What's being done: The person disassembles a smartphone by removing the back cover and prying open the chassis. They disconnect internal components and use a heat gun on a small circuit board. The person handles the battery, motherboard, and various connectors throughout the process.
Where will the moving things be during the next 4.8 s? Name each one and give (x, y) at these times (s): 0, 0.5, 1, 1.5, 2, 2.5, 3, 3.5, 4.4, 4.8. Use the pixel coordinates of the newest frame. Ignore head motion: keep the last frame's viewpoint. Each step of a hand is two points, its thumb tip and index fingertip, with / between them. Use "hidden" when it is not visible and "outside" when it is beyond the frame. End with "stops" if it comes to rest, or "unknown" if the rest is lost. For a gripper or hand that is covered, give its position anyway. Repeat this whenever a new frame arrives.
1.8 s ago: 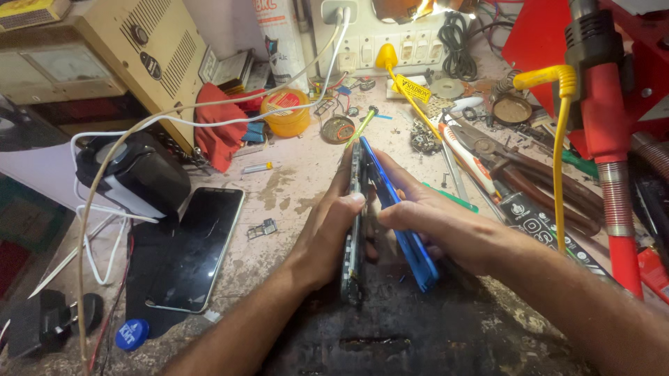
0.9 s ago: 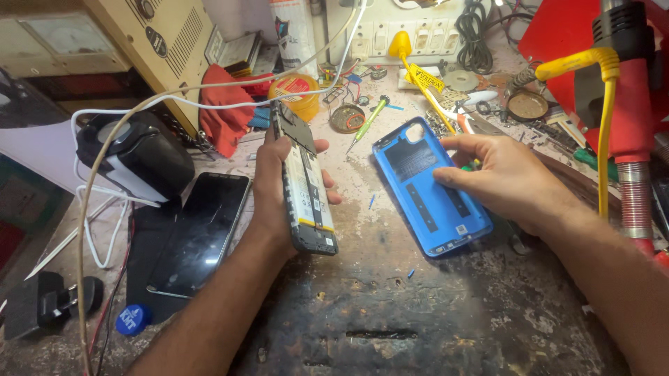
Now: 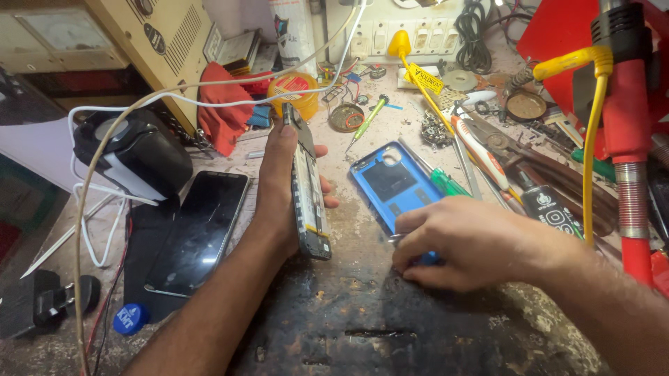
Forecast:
smartphone body with exposed battery: (306, 184) (313, 187) (318, 190) (317, 191) (333, 212) (328, 221) (325, 218) (336, 221) (333, 222) (328, 219)
blue phone back cover: (406, 204) (406, 204) (406, 204) (406, 204) (406, 204) (406, 204) (430, 197) (413, 193) (398, 214) (398, 214)
tiny blue power button: (417, 246) (425, 204) (432, 166) (433, 168) (431, 169) hidden hidden hidden hidden hidden
left hand: (283, 130)/(301, 128) (295, 134)/(304, 123) (301, 137)/(312, 123) (301, 137)/(312, 123) (330, 156)/(344, 139) (339, 161)/(334, 154) (336, 163)/(333, 149) (329, 161)/(342, 162) (337, 193)/(333, 155) (335, 191)/(323, 150)
right hand: (415, 278)/(396, 268) (436, 163)/(441, 171) (450, 166)/(435, 157) (449, 167)/(434, 160) (443, 175)/(433, 164) (394, 207)/(380, 208) (401, 210)/(390, 202) (383, 207)/(366, 201) (387, 199)/(381, 191) (394, 198)/(388, 192)

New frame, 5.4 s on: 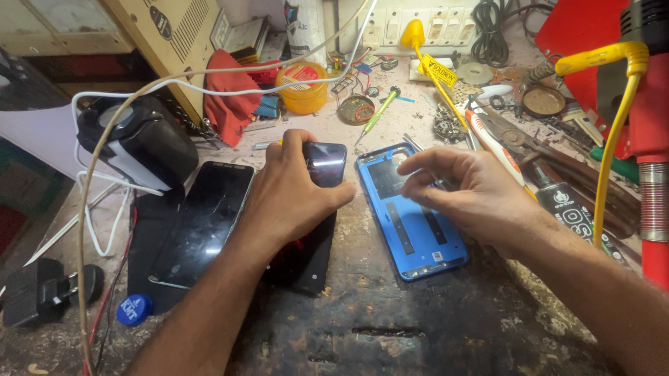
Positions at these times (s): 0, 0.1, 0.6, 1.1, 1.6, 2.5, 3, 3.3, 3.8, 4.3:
smartphone body with exposed battery: (310, 217) (307, 217) (318, 225) (321, 226) (317, 228) (298, 217) (305, 227) (292, 224) (281, 199) (317, 219)
blue phone back cover: (411, 211) (411, 211) (409, 212) (410, 212) (410, 212) (401, 213) (397, 216) (417, 207) (405, 215) (430, 174)
thin blue volume button: (374, 206) (374, 206) (374, 206) (374, 206) (374, 206) (357, 217) (316, 205) stops
left hand: (350, 191)/(306, 141) (346, 188)/(302, 137) (365, 204)/(312, 147) (370, 201)/(314, 149) (363, 205)/(312, 148) (351, 186)/(292, 131) (361, 212)/(305, 149) (342, 210)/(289, 147) (324, 152)/(284, 134) (307, 142)/(376, 110)
right hand: (405, 192)/(394, 171) (425, 186)/(416, 174) (397, 214)/(398, 207) (391, 217)/(390, 207) (392, 208)/(397, 201) (361, 219)/(365, 212) (383, 262)/(395, 227) (423, 189)/(433, 187) (428, 203)/(437, 196) (469, 142)/(476, 114)

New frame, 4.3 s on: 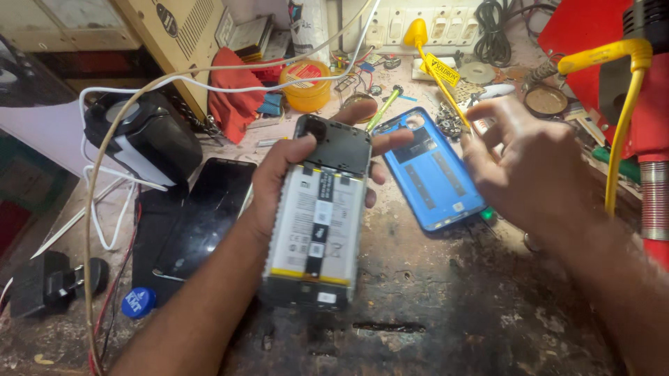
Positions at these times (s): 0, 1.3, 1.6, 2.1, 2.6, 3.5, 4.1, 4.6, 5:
smartphone body with exposed battery: (319, 214) (334, 283) (356, 314) (371, 309) (377, 250) (372, 250) stops
blue phone back cover: (431, 170) (415, 177) (422, 139) (453, 151) (484, 125) (460, 113) (413, 150) (404, 135) (370, 127)
lime-green precision screwdriver: (382, 112) (382, 112) (382, 112) (382, 112) (382, 112) (378, 93) (466, 120) (514, 117) (489, 133)
left hand: (309, 137)/(377, 107) (319, 248)/(297, 227) (339, 282)/(330, 252) (379, 354)/(413, 317) (411, 250)/(403, 191) (352, 125)/(352, 90) (404, 183)/(379, 157) (374, 156)/(366, 124) (365, 149)/(364, 128)
right hand: (471, 139)/(478, 112) (433, 257)/(418, 187) (453, 192)/(446, 164) (454, 202)/(502, 182) (461, 160)/(489, 118) (457, 148)/(446, 129) (453, 128)/(451, 112) (493, 144)/(500, 141) (455, 164)/(481, 126)

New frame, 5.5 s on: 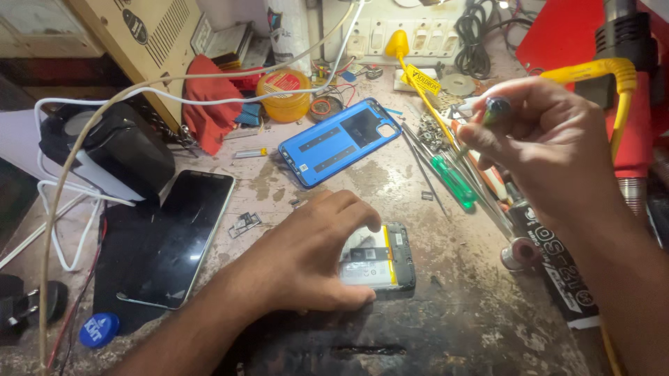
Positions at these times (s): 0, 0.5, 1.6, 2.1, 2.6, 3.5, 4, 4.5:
smartphone body with exposed battery: (345, 259) (344, 264) (337, 263) (331, 268) stops
lime-green precision screwdriver: (487, 125) (408, 182) (390, 198) (386, 201) (393, 194) (390, 199) (396, 196) (391, 193)
left hand: (363, 297)/(373, 227) (357, 304)/(372, 218) (350, 304)/(380, 215) (389, 249)/(375, 168) (394, 204)/(384, 136) (359, 237)/(369, 223) (360, 238)/(372, 222) (365, 246)/(381, 229)
right hand: (465, 125)/(477, 104) (411, 178)/(415, 135) (389, 194)/(381, 155) (399, 203)/(374, 169) (403, 184)/(380, 141) (396, 202)/(381, 175) (402, 194)/(383, 160) (403, 195)/(386, 147)

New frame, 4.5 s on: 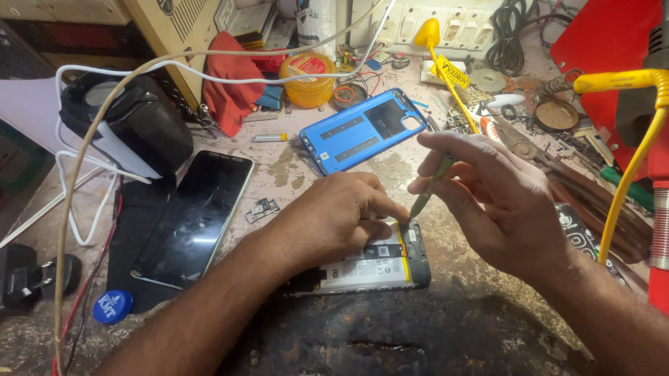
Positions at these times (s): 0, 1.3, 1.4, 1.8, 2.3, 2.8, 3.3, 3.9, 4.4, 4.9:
lime-green precision screwdriver: (430, 188) (424, 196) (419, 206) (424, 198) (431, 201) (425, 212) (422, 217) (424, 210) (423, 210) (426, 215)
left hand: (389, 240)/(406, 224) (420, 219)/(407, 132) (428, 227)/(404, 147) (386, 225)/(396, 196) (383, 233)/(387, 215) (385, 235)/(389, 215) (413, 230)/(418, 136) (429, 238)/(425, 145) (385, 247)/(388, 207) (400, 223)/(397, 225)
right hand: (436, 191)/(426, 140) (434, 212)/(415, 164) (415, 214)/(400, 179) (431, 206)/(413, 165) (437, 193)/(424, 150) (424, 209)/(409, 168) (429, 221)/(401, 179) (426, 227)/(410, 183) (441, 209)/(414, 178) (435, 227)/(420, 195)

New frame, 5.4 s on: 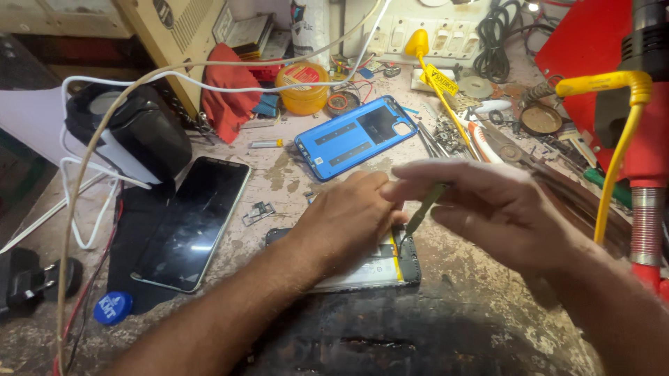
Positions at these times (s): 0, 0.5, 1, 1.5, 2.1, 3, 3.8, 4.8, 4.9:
left hand: (406, 220)/(388, 209) (414, 212)/(410, 204) (394, 204)/(392, 199) (354, 157)/(359, 151) (392, 251)/(402, 227) (394, 256)/(391, 234) (375, 172)/(361, 170) (395, 246)/(401, 220) (392, 246)/(395, 225)
right hand: (435, 213)/(408, 174) (422, 220)/(401, 186) (423, 214)/(403, 178) (421, 217)/(403, 183) (419, 230)/(400, 182) (437, 198)/(419, 152) (435, 203)/(406, 175) (434, 209)/(404, 185) (440, 214)/(413, 168)

